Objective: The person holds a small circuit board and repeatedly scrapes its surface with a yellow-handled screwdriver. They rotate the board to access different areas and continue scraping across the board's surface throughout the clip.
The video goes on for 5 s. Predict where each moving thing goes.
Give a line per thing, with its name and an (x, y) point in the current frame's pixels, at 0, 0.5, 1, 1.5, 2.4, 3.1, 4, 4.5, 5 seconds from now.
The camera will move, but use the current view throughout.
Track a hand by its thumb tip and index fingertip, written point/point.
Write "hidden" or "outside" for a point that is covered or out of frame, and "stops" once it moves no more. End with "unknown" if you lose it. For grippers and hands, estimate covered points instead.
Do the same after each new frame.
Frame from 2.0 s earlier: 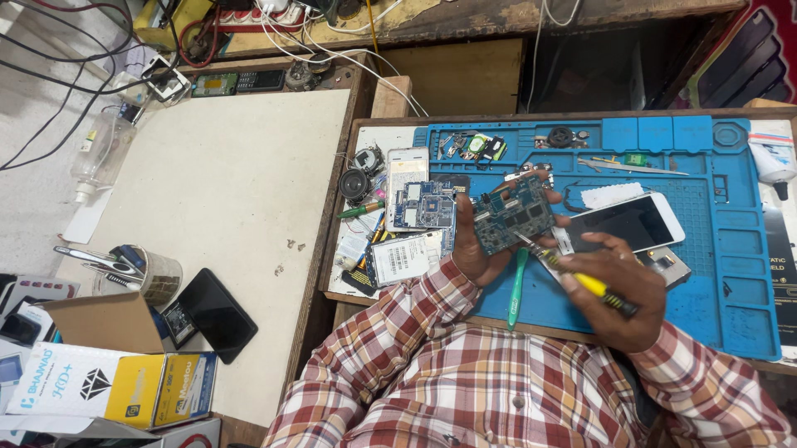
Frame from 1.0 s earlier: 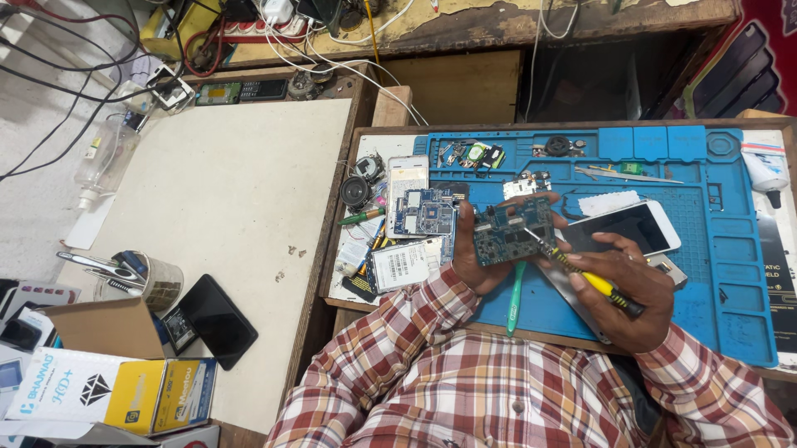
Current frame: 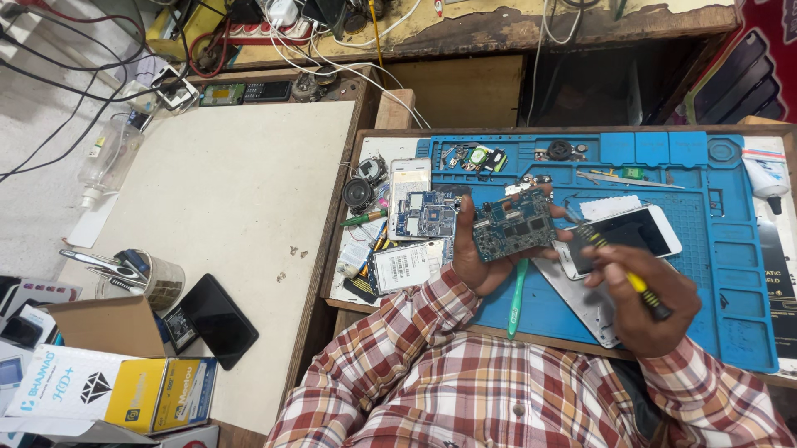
small dark teal circuit board: (513, 225) (558, 246) (564, 239) (572, 240) (574, 244) (572, 243) (582, 241) (575, 219) (533, 236)
yellow and black screwdriver: (626, 271) (614, 257) (619, 251) (630, 253) (631, 256) (628, 258) (641, 254) (637, 246) (590, 255)
left hand: (457, 197)/(543, 189) (500, 252)/(510, 236) (460, 341)/(470, 333) (483, 319)/(483, 313) (497, 316)/(497, 308) (496, 323)/(499, 313) (468, 326)/(473, 313) (427, 352)/(440, 338) (502, 248)/(502, 235)
right hand: (609, 270)/(599, 253) (582, 257)/(581, 246) (588, 250)/(588, 239) (597, 250)/(598, 238) (597, 254)/(601, 243) (596, 255)/(600, 244) (611, 247)/(610, 239) (617, 230)/(605, 228) (564, 243)/(551, 250)

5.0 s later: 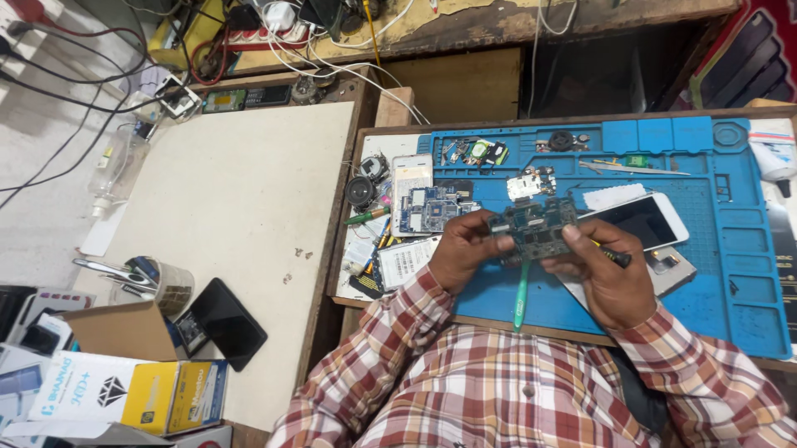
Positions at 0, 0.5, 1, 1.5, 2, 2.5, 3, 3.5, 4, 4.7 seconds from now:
small dark teal circuit board: (539, 229) (514, 243) (499, 223) (501, 229) (503, 228) (498, 227) (499, 231) (499, 232) (503, 227) (514, 238)
yellow and black screwdriver: (598, 246) (571, 257) (593, 248) (561, 272) (566, 268) (581, 264) (572, 272) (576, 271) (575, 264) (569, 276)
left hand: (508, 243)/(507, 230) (494, 229)/(536, 218) (462, 196)/(513, 200) (452, 192)/(513, 196) (456, 196)/(518, 194) (444, 196)/(509, 195) (446, 198)/(515, 194) (444, 200)/(518, 190) (452, 195)/(522, 187) (472, 204)/(537, 206)
right hand: (570, 235)/(558, 243) (542, 255)/(550, 251) (574, 244)/(567, 228) (546, 273)/(543, 250) (551, 271)/(546, 251) (564, 264)/(559, 245) (552, 273)/(547, 253) (557, 269)/(553, 253) (559, 269)/(554, 249) (553, 280)/(548, 262)

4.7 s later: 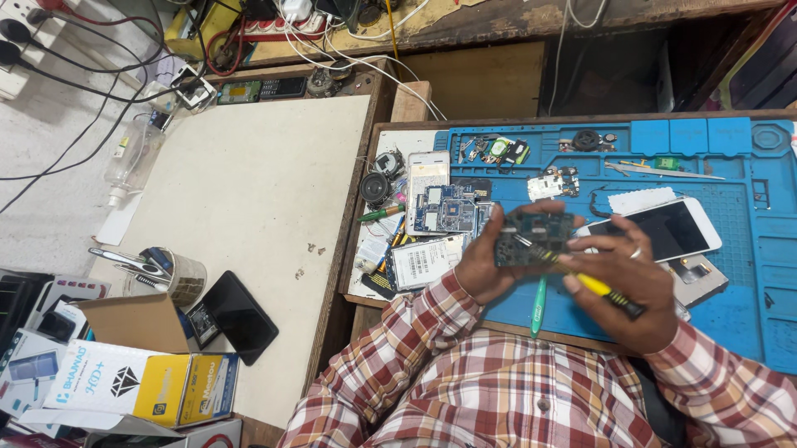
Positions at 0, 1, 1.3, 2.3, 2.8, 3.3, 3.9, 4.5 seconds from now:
yellow and black screwdriver: (589, 281) (584, 287) (598, 277) (600, 280) (598, 274) (613, 268) (601, 279) (623, 266)
left hand: (490, 204)/(558, 207) (492, 206)/(559, 213) (476, 199)/(549, 203) stops
right hand: (572, 284)/(567, 266) (570, 288)/(564, 270) (579, 277)/(574, 258) (581, 278)/(576, 259) (583, 277)/(577, 259) (591, 271)/(587, 254) (583, 278)/(581, 260) (597, 264)/(592, 246)

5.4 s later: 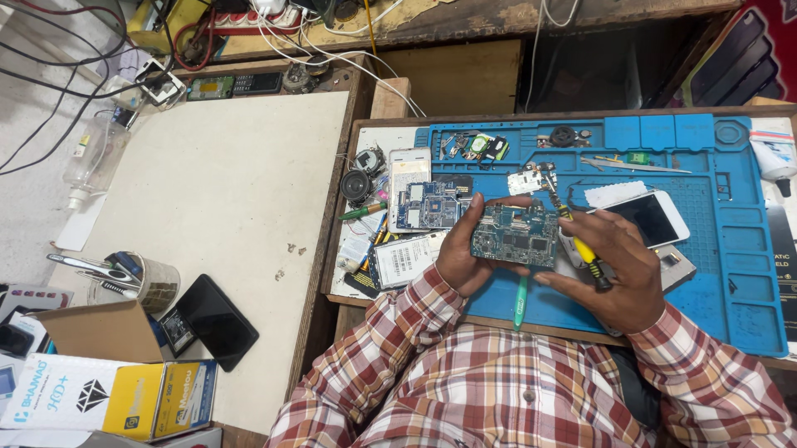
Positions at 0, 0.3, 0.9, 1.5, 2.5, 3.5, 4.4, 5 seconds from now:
small dark teal circuit board: (514, 234) (516, 239) (527, 230) (536, 226) (527, 246) (499, 211) (509, 223) (505, 225)
yellow and black screwdriver: (579, 243) (579, 242) (590, 234) (597, 233) (583, 241) (593, 253) (588, 261) (576, 247)
left hand: (473, 194)/(529, 201) (476, 197)/(531, 207) (473, 199)/(524, 194) (482, 208)/(523, 207) (477, 235)/(539, 224) (460, 211)/(516, 188) (459, 205)/(512, 181) (521, 254)/(495, 185)
right hand: (543, 283)/(563, 224) (542, 285)/(564, 221) (548, 278)/(575, 208) (557, 272)/(588, 203) (549, 285)/(572, 218) (586, 259)/(589, 240) (576, 267)/(577, 243) (552, 277)/(559, 245)

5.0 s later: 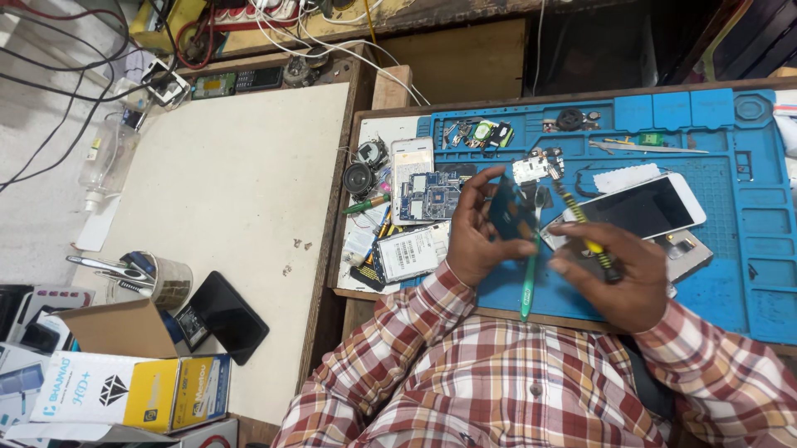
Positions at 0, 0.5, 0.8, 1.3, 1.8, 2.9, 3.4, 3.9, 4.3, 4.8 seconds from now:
small dark teal circuit board: (513, 212) (544, 211) (547, 211) (529, 216) (499, 215) (506, 212) (512, 221) (513, 224) (506, 221) (502, 216)
yellow and black screwdriver: (587, 233) (625, 213) (629, 211) (587, 253) (588, 272) (579, 253) (564, 270) (567, 268) (571, 267) (570, 260)
left hand: (530, 241)/(502, 171) (508, 209)/(517, 181) (508, 214)/(520, 189) (544, 272)/(510, 172) (446, 194)/(519, 169) (453, 187)/(526, 176) (459, 193)/(535, 186) (460, 198)/(536, 190) (449, 196)/(527, 184) (446, 192)/(521, 175)
right hand: (562, 263)/(570, 231) (588, 223)/(606, 207) (594, 219)/(612, 205) (552, 266)/(569, 246) (579, 277)/(569, 255) (567, 255)/(561, 239) (555, 277)/(551, 259) (553, 271)/(549, 257) (559, 270)/(558, 256) (558, 261)/(558, 251)

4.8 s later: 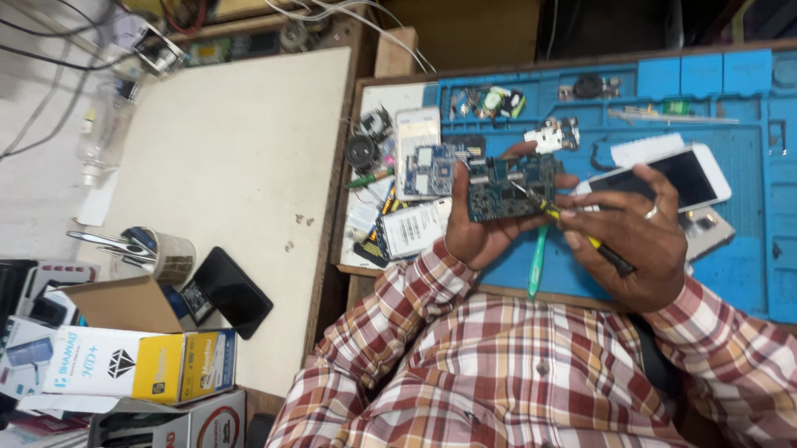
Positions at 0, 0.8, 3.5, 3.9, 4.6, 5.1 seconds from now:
small dark teal circuit board: (511, 188) (543, 203) (569, 193) (568, 209) (523, 185) (529, 189)
yellow and black screwdriver: (582, 234) (595, 176) (634, 166) (622, 176) (637, 205) (610, 226)
left hand: (453, 163)/(533, 145) (498, 162)/(573, 174) (332, 410)/(298, 362) (523, 154)/(551, 152) (456, 147)/(559, 141) (474, 151)/(562, 139)
right hand: (569, 235)/(569, 224) (559, 246)/(585, 179) (575, 231)/(619, 166) (576, 244)/(609, 176) (621, 216)/(622, 189) (596, 234)/(599, 207)

